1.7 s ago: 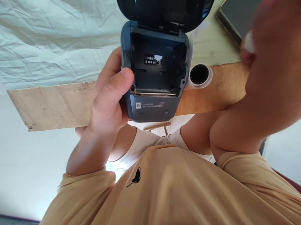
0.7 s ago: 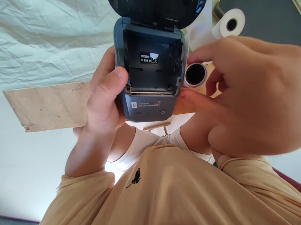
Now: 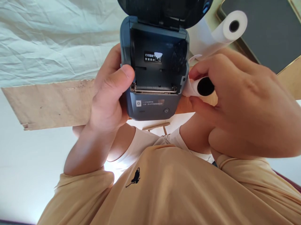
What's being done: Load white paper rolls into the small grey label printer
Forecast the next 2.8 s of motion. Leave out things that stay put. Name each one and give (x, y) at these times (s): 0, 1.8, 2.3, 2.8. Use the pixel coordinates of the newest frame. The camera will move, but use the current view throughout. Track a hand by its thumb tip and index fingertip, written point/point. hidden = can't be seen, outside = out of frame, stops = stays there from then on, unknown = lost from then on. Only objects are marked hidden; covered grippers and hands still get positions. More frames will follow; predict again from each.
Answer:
small grey label printer: (154, 69) hidden hidden (149, 73)

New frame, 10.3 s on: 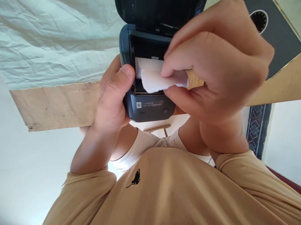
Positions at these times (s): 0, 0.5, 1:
white paper roll with narrow core: (160, 74) (155, 78) (160, 102)

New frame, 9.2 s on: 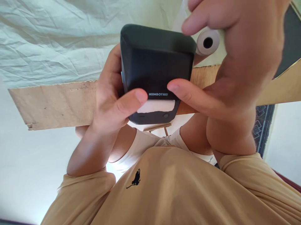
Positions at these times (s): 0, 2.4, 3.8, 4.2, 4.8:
white paper roll with wide ribbed black core: (157, 106) hidden (233, 20) (230, 39) (230, 39)
white paper roll with narrow core: (205, 43) (205, 43) (205, 43) (206, 45) (208, 75)

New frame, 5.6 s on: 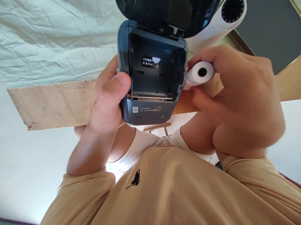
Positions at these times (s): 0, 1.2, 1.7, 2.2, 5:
white paper roll with narrow core: (198, 74) (161, 60) (153, 80) (155, 105) hidden
left hand: (142, 61)/(151, 65) (144, 85)/(149, 61) (149, 96)/(132, 27) (146, 102)/(130, 28) unknown
right hand: (196, 88)/(186, 70) (176, 65)/(167, 64) unknown

